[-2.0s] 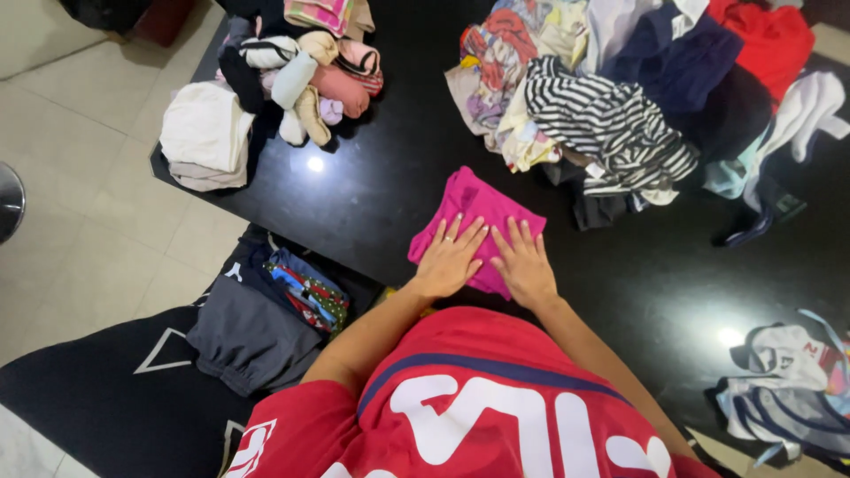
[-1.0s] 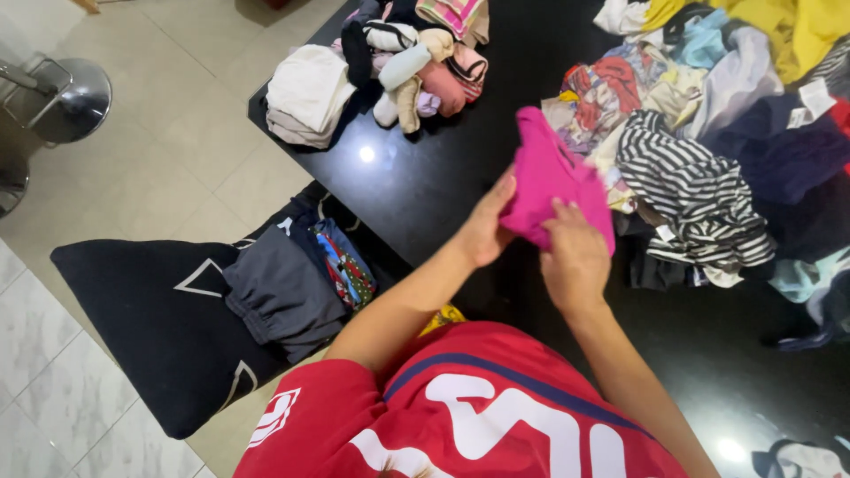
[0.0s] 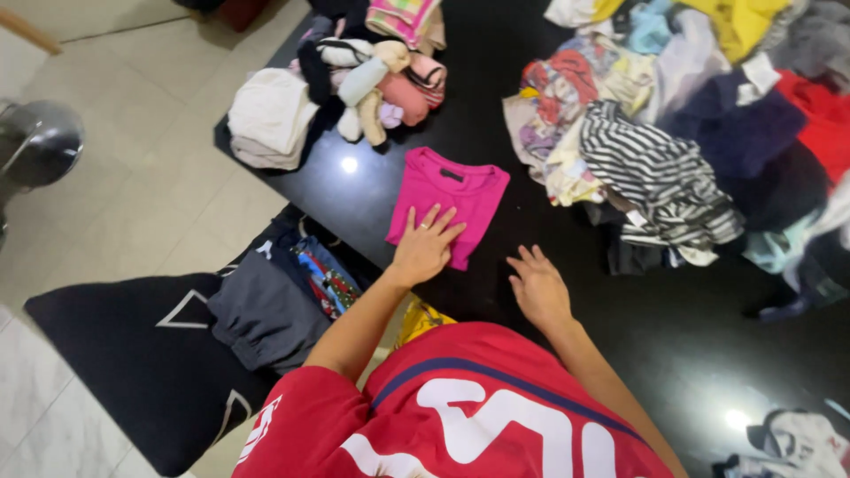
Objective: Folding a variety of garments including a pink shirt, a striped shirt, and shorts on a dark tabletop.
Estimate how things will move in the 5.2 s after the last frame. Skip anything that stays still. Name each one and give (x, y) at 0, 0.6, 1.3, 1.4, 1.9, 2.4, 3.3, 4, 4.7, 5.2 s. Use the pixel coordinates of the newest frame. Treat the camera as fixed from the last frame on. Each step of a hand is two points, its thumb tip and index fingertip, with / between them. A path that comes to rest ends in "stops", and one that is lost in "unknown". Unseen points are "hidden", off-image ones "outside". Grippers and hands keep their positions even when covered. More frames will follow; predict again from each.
pink shirt: (448, 206) (409, 213) (406, 198) stops
black and white striped shirt: (657, 179) (657, 179) (657, 179) (662, 191) (679, 170) (613, 241) (602, 246) (615, 240) (659, 276) (629, 270)
left hand: (447, 251)/(463, 225) (431, 251)/(427, 222) (464, 243)/(463, 213) (496, 243)/(501, 212) (596, 237)/(609, 188) (549, 216)/(560, 208) (582, 240)/(585, 227) (634, 267)/(630, 236) (617, 219)/(613, 210) (599, 243)/(602, 214)
right hand: (513, 279)/(511, 259) (475, 272)/(459, 245) (625, 186)/(641, 152) (634, 199)/(641, 189) (663, 214)/(680, 220) (594, 277)/(592, 274) (620, 287)/(618, 279) (645, 271)/(677, 262) (747, 269)/(745, 269) (672, 262)/(665, 237)

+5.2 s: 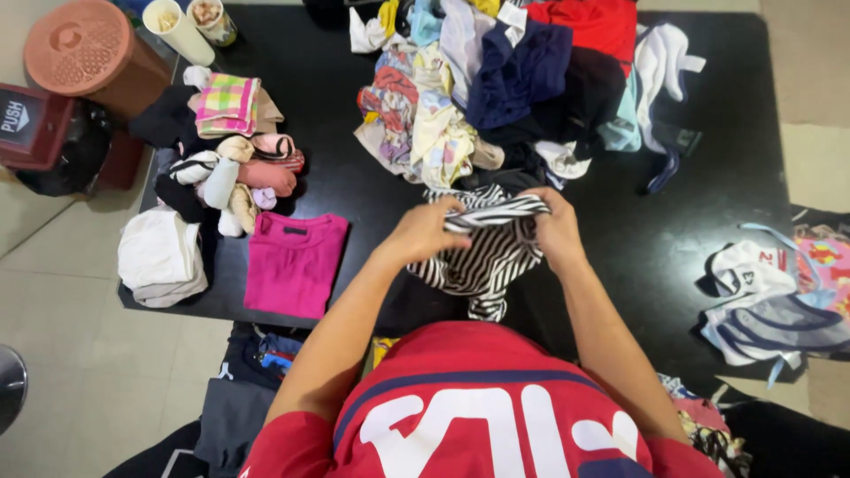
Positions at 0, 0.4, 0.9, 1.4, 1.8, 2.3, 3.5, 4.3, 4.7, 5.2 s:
black and white striped shirt: (483, 246) (481, 255) (476, 253) (477, 260) (485, 258) (473, 256) (492, 232) (510, 266) (504, 266) (498, 255)
left hand: (464, 232)/(457, 207) (464, 238)/(464, 222) (457, 236)/(455, 223) (449, 227)/(457, 218) (464, 237)/(469, 228) (485, 220)/(483, 219) (447, 211)/(446, 188) (468, 228)/(472, 221) (483, 221)/(486, 208) (471, 243)/(462, 227)
right hand: (533, 218)/(517, 200) (516, 225)/(507, 214) (499, 235)/(494, 220) (487, 246)/(488, 225) (513, 236)/(505, 220) (479, 243)/(492, 231) (616, 187)/(635, 185) (517, 239)/(511, 213) (497, 243)/(499, 211) (526, 225)/(521, 213)

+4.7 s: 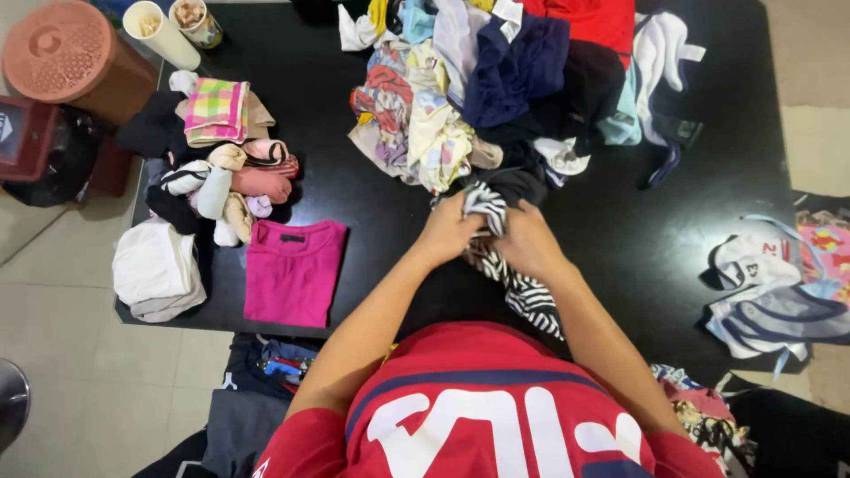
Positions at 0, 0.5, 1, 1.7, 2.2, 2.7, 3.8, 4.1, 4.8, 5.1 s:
black and white striped shirt: (502, 259) (496, 248) (479, 261) (479, 249) (480, 230) (487, 198) (488, 227) (477, 224) (477, 166) (483, 139)
left hand: (479, 214)/(482, 200) (469, 237)/(459, 220) (465, 248)/(466, 237) (476, 219)/(477, 221) (426, 188)/(421, 182) (394, 170)/(376, 148) (405, 197)/(403, 192) (383, 164)/(383, 156) (295, 83)/(290, 79) (237, 62)/(240, 39)
right hand: (495, 235)/(495, 203) (523, 215)/(518, 204) (495, 261)/(496, 249) (500, 225)/(510, 210) (571, 183)/(577, 183) (654, 154)/(663, 159) (536, 231)/(547, 228) (544, 229)/(557, 223) (660, 131)/(702, 81) (731, 60)/(770, 11)

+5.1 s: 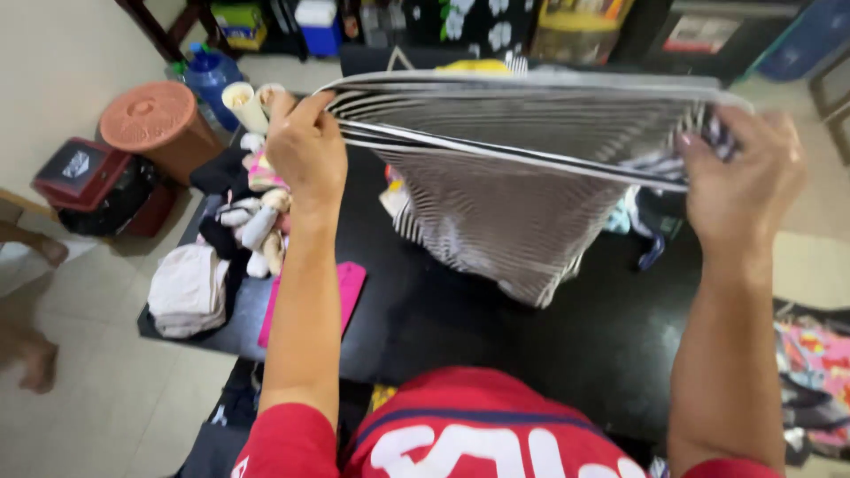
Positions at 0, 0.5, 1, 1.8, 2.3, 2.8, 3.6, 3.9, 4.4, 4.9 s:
black and white striped shirt: (505, 186) (485, 199) (481, 245) (490, 237) (486, 250) (477, 254) (464, 246) (496, 257) (504, 264) (546, 293)
left hand: (321, 110)/(327, 95) (333, 156)/(336, 132) (349, 230)/(351, 224) (336, 218)/(347, 202) (333, 211)/(345, 203) (376, 223)/(389, 211) (347, 180)/(357, 171) (359, 215)/(369, 208) (507, 270)/(519, 236) (531, 297)/(538, 280)
right hand: (690, 146)/(713, 116) (641, 184)/(639, 161) (615, 246)/(613, 235) (643, 267)/(661, 254) (611, 281)/(632, 273) (569, 274)/(568, 260) (587, 292)/(573, 270) (648, 280)/(638, 255) (524, 275)/(517, 263) (569, 266)/(562, 248)

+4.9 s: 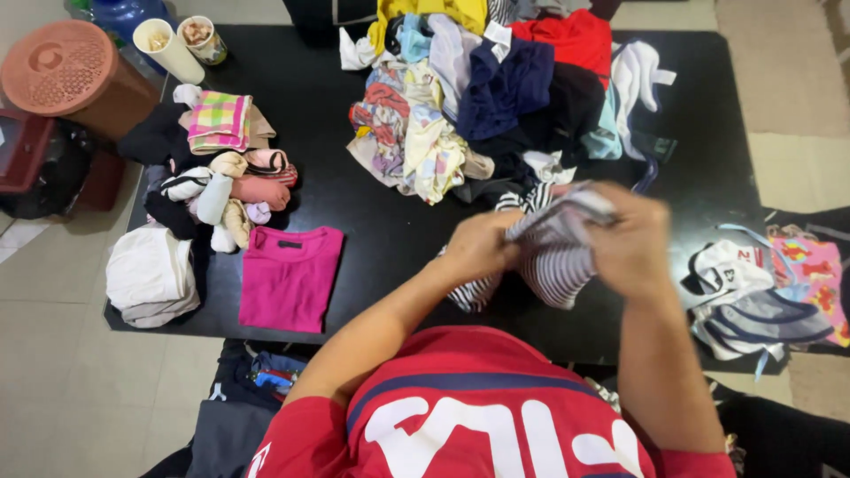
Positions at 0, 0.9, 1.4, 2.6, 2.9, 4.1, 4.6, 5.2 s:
black and white striped shirt: (538, 246) (484, 215) (496, 174) (484, 260) (478, 272) stops
left hand: (522, 249)/(529, 230) (336, 146)/(350, 131) (339, 140)/(346, 125) (437, 314)/(442, 284) (433, 279)/(430, 249) (428, 271)/(425, 236) (457, 264)/(459, 239) (428, 250)/(421, 221)
right hand: (562, 216)/(554, 197) (638, 188)/(621, 173) (668, 175)/(643, 140) (516, 308)/(526, 278) (477, 275)/(477, 248) (501, 177)/(487, 173) (494, 232)/(492, 210) (513, 261)/(524, 234)

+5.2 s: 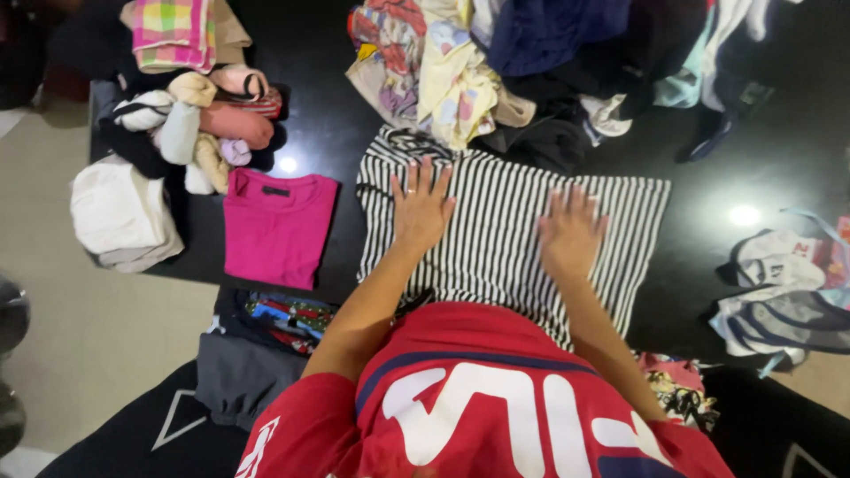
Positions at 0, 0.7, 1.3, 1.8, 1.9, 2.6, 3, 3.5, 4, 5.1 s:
black and white striped shirt: (505, 232) (498, 241) (528, 243) (531, 153) (533, 176) (517, 216) (509, 218) (507, 218) (509, 224) (511, 210)
left hand: (453, 200)/(447, 166) (375, 181)/(364, 182) (352, 150)/(339, 136) (293, 126)/(289, 120) (323, 177)/(322, 172) (390, 230)/(390, 231) (440, 235)/(429, 201) (439, 247)/(439, 213) (423, 254)/(418, 220) (394, 126)/(386, 121)
right hand: (546, 218)/(563, 189) (609, 226)/(638, 231) (707, 219)/(721, 204) unknown

